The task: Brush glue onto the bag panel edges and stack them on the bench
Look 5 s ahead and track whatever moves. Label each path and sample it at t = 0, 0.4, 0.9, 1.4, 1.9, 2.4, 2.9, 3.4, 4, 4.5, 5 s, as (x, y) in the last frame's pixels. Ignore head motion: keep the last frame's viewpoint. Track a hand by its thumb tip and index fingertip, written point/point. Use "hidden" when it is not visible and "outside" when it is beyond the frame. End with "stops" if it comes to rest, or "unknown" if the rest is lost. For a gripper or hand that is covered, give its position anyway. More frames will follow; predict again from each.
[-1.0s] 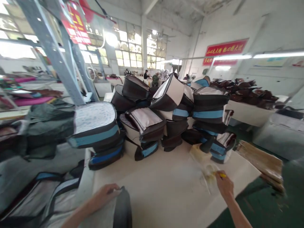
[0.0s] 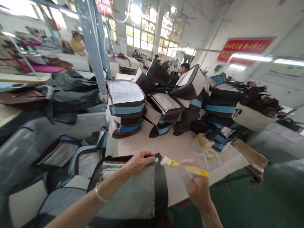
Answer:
yellow-handled glue brush: (185, 167) (173, 163) (194, 158) (186, 163) (187, 167) (185, 163) (194, 159) (170, 162) (163, 163) (175, 161) (179, 159)
dark bag panel with silver pocket and floral lining: (131, 190) (131, 191) (140, 182) (144, 184) (143, 185) (145, 184) (147, 181) (138, 183) (131, 189) (116, 190) (119, 189)
left hand: (157, 159)/(157, 160) (158, 160)/(158, 162) (155, 159)/(156, 163) (163, 174)/(157, 171) (161, 175)/(156, 170) (160, 177)/(163, 169) (137, 167)/(136, 161) (120, 169)/(121, 164) (110, 170)/(113, 165) (118, 152)/(122, 157) (142, 158)/(142, 160)
right hand: (181, 166)/(181, 167) (168, 162)/(167, 163) (192, 154)/(193, 156) (183, 159)/(184, 162) (180, 162)/(181, 166) (183, 161)/(183, 164) (189, 157)/(189, 157) (167, 160)/(167, 162) (157, 162)/(157, 165) (172, 158)/(171, 161) (177, 156)/(177, 158)

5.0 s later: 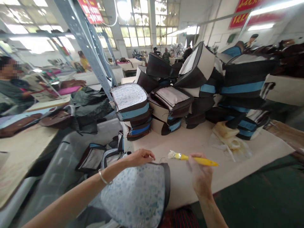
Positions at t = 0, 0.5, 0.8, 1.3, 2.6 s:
yellow-handled glue brush: (193, 159) (182, 164) (178, 164) (180, 163) (186, 165)
dark bag panel with silver pocket and floral lining: (135, 193) (139, 190) (139, 191) (138, 192) (147, 191)
left hand: (154, 161)/(155, 161) (164, 163)/(163, 167) (158, 163)/(162, 166) (166, 163)/(163, 169) (167, 187)/(168, 172)
right hand: (189, 156)/(190, 158) (179, 160)/(180, 164) (174, 160)/(174, 163) (177, 161)/(178, 163) (180, 164)/(180, 167)

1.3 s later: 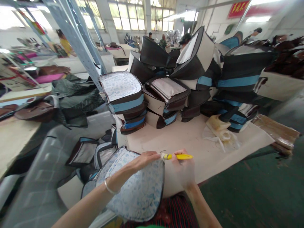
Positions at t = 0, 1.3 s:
yellow-handled glue brush: (176, 156) (182, 159)
dark bag panel with silver pocket and floral lining: (133, 186) (142, 186)
left hand: (162, 157)/(159, 163) (163, 181)/(164, 166)

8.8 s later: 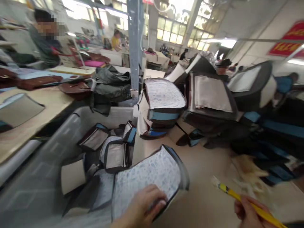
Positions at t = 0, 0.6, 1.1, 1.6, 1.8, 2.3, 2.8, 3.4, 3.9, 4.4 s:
yellow-handled glue brush: (247, 203) outside (298, 211) (286, 201) (288, 203) (264, 209) outside outside outside outside
blue-striped bag panel with floral lining: (148, 184) (171, 181) (186, 180) (200, 205) (199, 225) outside outside outside outside outside
left hand: (159, 209)/(163, 206) (182, 170)/(179, 168) (186, 165)/(183, 165) (205, 180)/(196, 177) (208, 180)/(203, 181) (214, 191)/(209, 192) (222, 203)/(219, 201) outside outside outside
right hand: (249, 199)/(252, 202) outside unknown

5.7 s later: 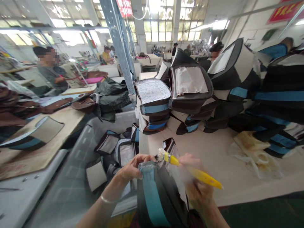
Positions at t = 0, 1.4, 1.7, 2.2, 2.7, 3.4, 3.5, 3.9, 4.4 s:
yellow-handled glue brush: (190, 169) (176, 175) (199, 167) (208, 172) (183, 163) (224, 171) (220, 172) (216, 165) (213, 169)
blue-striped bag panel with floral lining: (161, 189) hidden (143, 188) (151, 188) (148, 189) (160, 183) (160, 183) (162, 185) (163, 185)
right hand: (181, 169)/(180, 167) (172, 174)/(169, 170) (195, 166)/(195, 163) (206, 168)/(204, 170) (181, 164)/(179, 164) (223, 169)/(221, 169) (218, 169)/(215, 168) (208, 161)/(207, 164) (205, 162)/(204, 165)

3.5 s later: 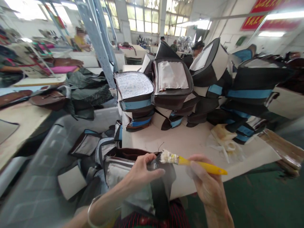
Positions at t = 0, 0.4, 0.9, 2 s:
yellow-handled glue brush: (194, 164) (192, 158) (189, 162) (181, 158)
blue-striped bag panel with floral lining: (139, 182) (141, 184) (141, 184) (156, 191)
left hand: (164, 170)/(161, 167) (165, 175)/(165, 164) (165, 176)/(165, 166) (134, 177)/(134, 166)
right hand: (192, 161)/(190, 161) (185, 154)/(184, 157) (182, 156)/(181, 159) (178, 153)/(178, 158)

